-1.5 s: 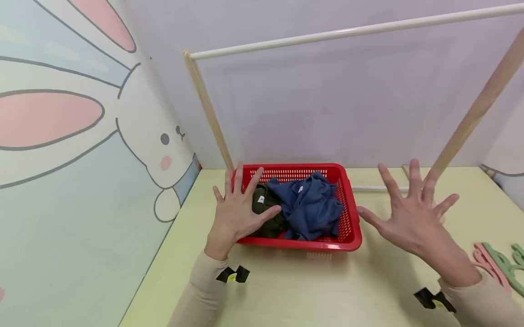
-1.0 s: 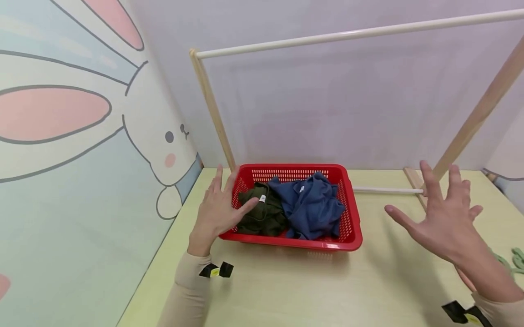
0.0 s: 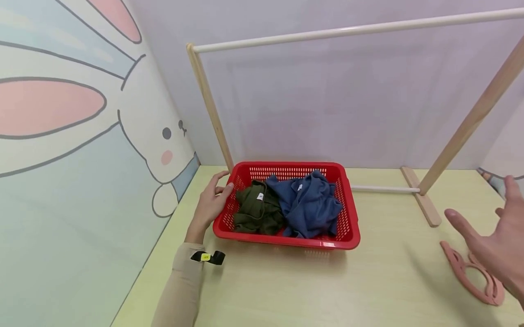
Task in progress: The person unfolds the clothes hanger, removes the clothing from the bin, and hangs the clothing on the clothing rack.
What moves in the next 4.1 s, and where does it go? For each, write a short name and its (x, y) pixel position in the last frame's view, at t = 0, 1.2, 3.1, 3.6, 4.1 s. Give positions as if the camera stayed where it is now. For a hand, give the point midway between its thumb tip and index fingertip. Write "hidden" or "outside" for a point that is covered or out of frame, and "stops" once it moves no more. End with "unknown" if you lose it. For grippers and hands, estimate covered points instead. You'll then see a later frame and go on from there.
green folding clothes hanger: (512, 267) (512, 267) (515, 265) (500, 225) (452, 175)
right hand: (488, 198) outside outside (523, 224) (467, 176)

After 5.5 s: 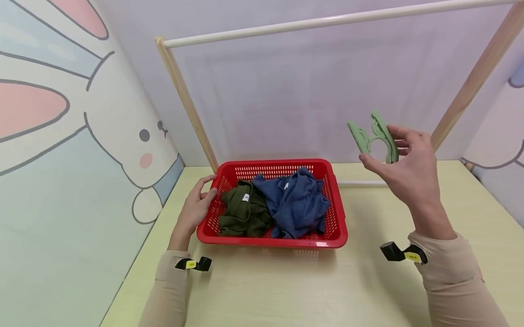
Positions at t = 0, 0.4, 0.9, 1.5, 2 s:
green folding clothes hanger: (375, 142) (376, 141) (371, 141) (361, 145) hidden
left hand: (214, 183) (214, 183) (213, 172) (264, 148) unknown
right hand: (379, 141) (380, 141) (374, 142) (364, 145) unknown

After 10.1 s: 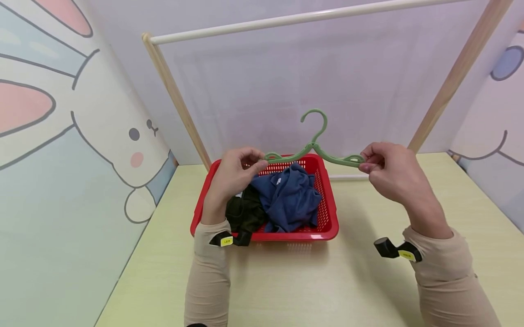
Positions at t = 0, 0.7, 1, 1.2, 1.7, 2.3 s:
left hand: (267, 163) (273, 163) (283, 165) stops
right hand: (367, 167) (365, 168) (362, 169) (360, 170) (349, 163) unknown

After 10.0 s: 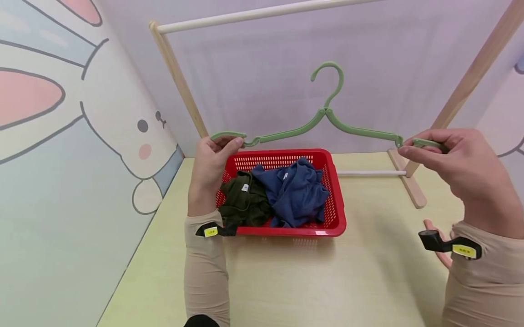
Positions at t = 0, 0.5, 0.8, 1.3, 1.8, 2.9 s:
left hand: (240, 139) (241, 144) (243, 148) (252, 154) (252, 148) unknown

